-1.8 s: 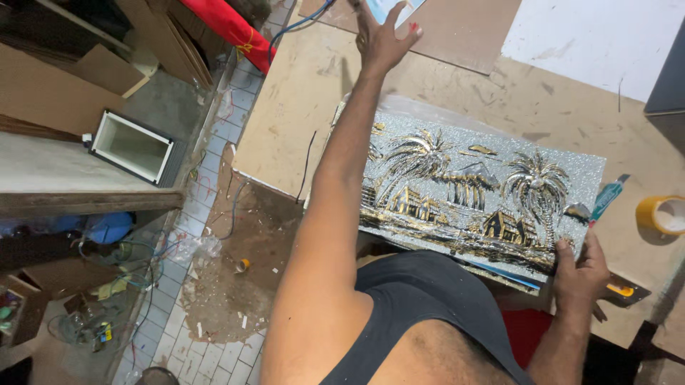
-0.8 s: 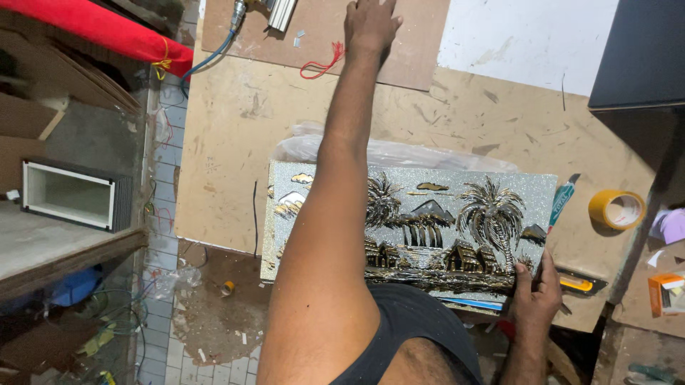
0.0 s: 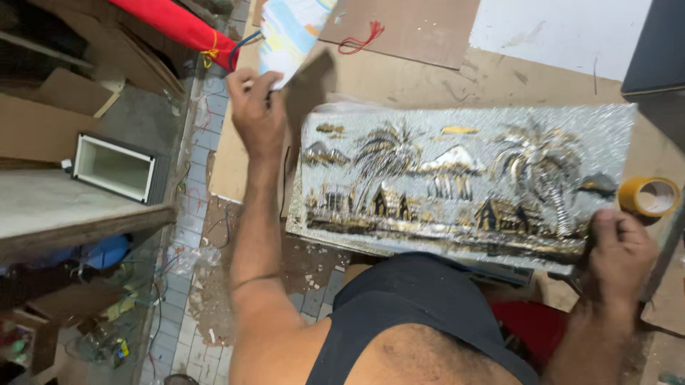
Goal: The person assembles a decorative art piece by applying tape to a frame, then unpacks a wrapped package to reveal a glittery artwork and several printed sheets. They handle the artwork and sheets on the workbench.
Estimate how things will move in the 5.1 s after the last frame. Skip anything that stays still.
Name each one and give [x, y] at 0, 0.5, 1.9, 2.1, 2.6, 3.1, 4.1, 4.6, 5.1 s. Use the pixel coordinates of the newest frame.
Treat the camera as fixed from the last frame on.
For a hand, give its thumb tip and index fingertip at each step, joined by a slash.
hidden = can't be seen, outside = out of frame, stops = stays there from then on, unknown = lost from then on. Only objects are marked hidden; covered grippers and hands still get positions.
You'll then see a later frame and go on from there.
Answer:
silver glitter artwork with palms and huts: [455, 182] hidden [484, 175] stops
bunch of blue printed sheets: [291, 32] [322, 215] [332, 251] [337, 247] [352, 246] [373, 253] [431, 288] [436, 246] [451, 248]
blue printed sheet: hidden [506, 215] [506, 215] [506, 215] [507, 215] [486, 207] hidden hidden hidden
left hand: [275, 88]/[278, 74] [283, 268]/[283, 256] [307, 248]/[314, 240] [309, 240]/[309, 230] [316, 248]/[315, 236] [347, 273]/[350, 254] [367, 263]/[370, 257] [367, 237]/[364, 224] [393, 254]/[379, 231]

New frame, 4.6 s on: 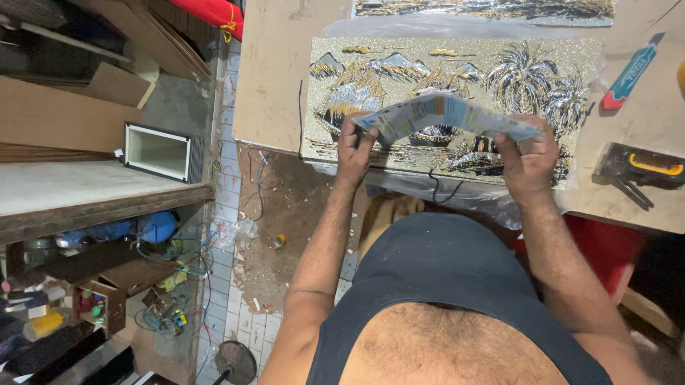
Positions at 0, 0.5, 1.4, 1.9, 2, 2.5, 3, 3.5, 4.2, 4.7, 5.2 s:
gold glitter artwork with ships and palms: [447, 105] [447, 105] [447, 105] [443, 108] [445, 106] [461, 103] outside [466, 5] stops
bunch of blue printed sheets: [444, 110] [462, 114] [447, 102] [355, 107] [333, 110] [290, 119] [259, 140] [255, 150] [366, 128] [357, 127] [274, 111]
blue printed sheet: hidden hidden hidden hidden hidden hidden [493, 105] [494, 95] [444, 85] hidden hidden
left hand: [377, 131]/[373, 118] [405, 144]/[388, 122] [419, 128]/[414, 121] [331, 150]/[323, 133] [319, 157]/[313, 142] [288, 167]/[279, 154] [266, 182]/[255, 169] [261, 190]/[254, 178] [331, 146]/[327, 129] [331, 129]/[337, 124] [246, 137]/[249, 131]
right hand: [498, 134]/[506, 125] [498, 139]/[501, 134] [495, 128]/[504, 120] [553, 157]/[576, 151] [556, 156]/[572, 150] [583, 149]/[599, 144] outside/[682, 46] [447, 144]/[473, 105] [403, 120]/[404, 113] [334, 161]/[327, 155] [341, 164]/[347, 122]

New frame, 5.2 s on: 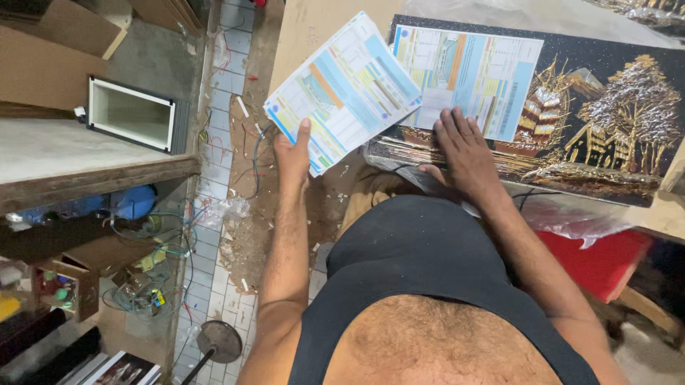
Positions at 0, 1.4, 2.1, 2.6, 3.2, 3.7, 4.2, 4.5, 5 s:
black artwork with ships and tree: [535, 107] [535, 107] [535, 107] [520, 106] [510, 104] [535, 102] [582, 35] outside outside
bunch of blue printed sheets: [342, 94] [355, 137] [409, 127] [408, 120] [409, 124] [392, 106] [365, 136] [398, 152] [433, 164]
blue printed sheet: [468, 80] [523, 41] hidden hidden hidden hidden hidden hidden hidden
left hand: [307, 122]/[307, 115] [312, 149]/[313, 140] [366, 130]/[365, 120] [363, 131]/[364, 122] [364, 134]/[363, 125] [356, 133]/[351, 121] [346, 175]/[334, 158] [368, 193]/[359, 176] [398, 183]/[373, 161]
right hand: [424, 165]/[444, 120] [478, 99]/[473, 97] [410, 165]/[411, 151] [634, 177]/[651, 183] [639, 176]/[672, 181] outside unknown

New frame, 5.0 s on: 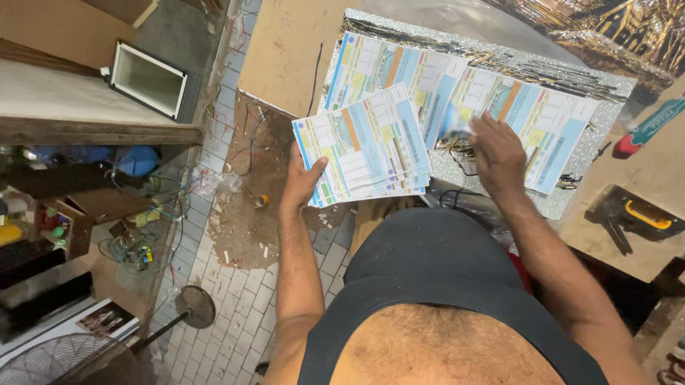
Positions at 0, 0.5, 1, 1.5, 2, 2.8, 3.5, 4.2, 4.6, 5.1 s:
silver glitter artwork with ships: [471, 112] [471, 112] [471, 112] [471, 112] [471, 112] [471, 112] [471, 112] [471, 112] [470, 108] [515, 98]
bunch of blue printed sheets: [362, 147] [363, 162] [369, 149] [283, 139] [281, 122] [343, 104] [362, 105] [367, 108] [360, 109] [322, 77]
blue printed sheet: [524, 126] [420, 122] hidden hidden hidden hidden hidden hidden hidden hidden
blue printed sheet: [396, 80] [396, 80] [396, 80] [386, 81] [414, 55] hidden hidden hidden hidden hidden
left hand: [324, 158]/[308, 135] [336, 149]/[347, 144] [323, 161]/[330, 152] [248, 156]/[212, 120] [243, 131]/[216, 97] [291, 105]/[260, 50] [315, 105]/[310, 91] [311, 111]/[315, 105] [314, 122]/[318, 112] [283, 111]/[285, 92]
right hand: [476, 137]/[477, 127] [388, 161]/[386, 144] [366, 186]/[359, 157] [361, 133]/[371, 102] [395, 94]/[395, 82] [381, 115]/[402, 92] [386, 132]/[398, 127] [452, 144]/[473, 136] [539, 200]/[555, 208] [664, 201]/[668, 182]

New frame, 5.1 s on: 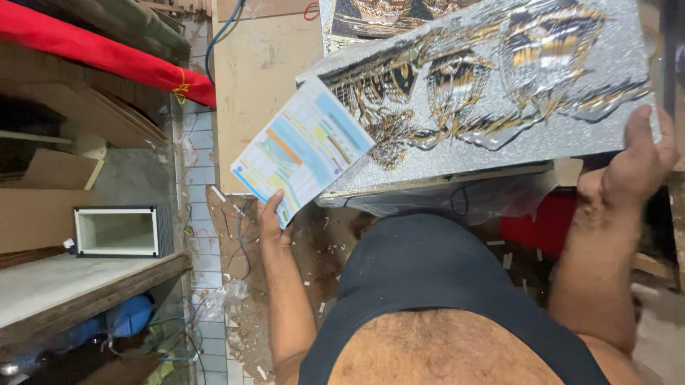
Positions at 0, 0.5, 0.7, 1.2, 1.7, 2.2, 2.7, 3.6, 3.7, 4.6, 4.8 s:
silver glitter artwork with ships: [476, 91] outside [457, 34] stops
bunch of blue printed sheets: [303, 150] [322, 175] [354, 191] [397, 188] [411, 175] [388, 211] [389, 216] [400, 183] [400, 184] [368, 163] [367, 156]
blue printed sheet: hidden [483, 111] [483, 111] [502, 95] hidden hidden hidden hidden hidden hidden hidden
blue printed sheet: hidden [375, 123] [375, 123] [375, 123] [375, 123] [364, 127] [365, 153] hidden hidden hidden hidden
left hand: [282, 193]/[275, 176] [300, 218]/[291, 202] [331, 223]/[322, 208] [373, 219]/[353, 197] [379, 202]/[378, 194] [363, 240]/[324, 223] [362, 233]/[357, 220] [367, 206]/[362, 197] [368, 209]/[363, 198] [326, 185]/[306, 147] [318, 178]/[301, 146]
right hand: [644, 108]/[633, 94] [632, 27]/[668, 24] [470, 130]/[483, 94] [471, 104]/[467, 106] [415, 223]/[399, 207] [376, 171]/[368, 149] [390, 174]/[389, 169] [419, 207]/[411, 182] [423, 185]/[430, 140] [406, 151]/[391, 140] [403, 152]/[399, 142]

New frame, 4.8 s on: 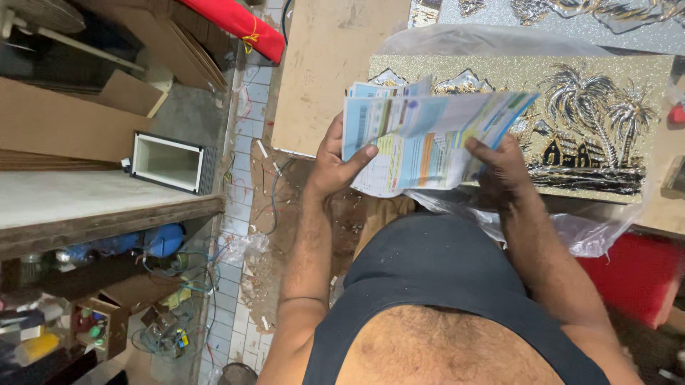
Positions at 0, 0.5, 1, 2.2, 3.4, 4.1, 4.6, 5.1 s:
gold glitter artwork with ships and palms: [514, 123] [514, 123] [514, 123] [502, 124] [565, 34] [531, 24] stops
bunch of blue printed sheets: [430, 139] [432, 156] [433, 130] [412, 116] [336, 96] [367, 157] [379, 159] [382, 164]
blue printed sheet: hidden hidden hidden hidden [422, 102] [436, 98] [469, 66] [388, 148]
left hand: [374, 152]/[365, 114] [376, 175]/[383, 151] [384, 143]/[380, 131] [371, 146]/[370, 133] [306, 150]/[300, 119] [330, 178]/[322, 152] [339, 179]/[321, 147] [322, 161]/[343, 154]
right hand: [471, 144]/[467, 133] [479, 146]/[482, 115] [471, 147]/[477, 145] [609, 187]/[640, 185] outside/[665, 71] [491, 94]/[493, 89] [552, 88]/[548, 81] [438, 144]/[439, 143]

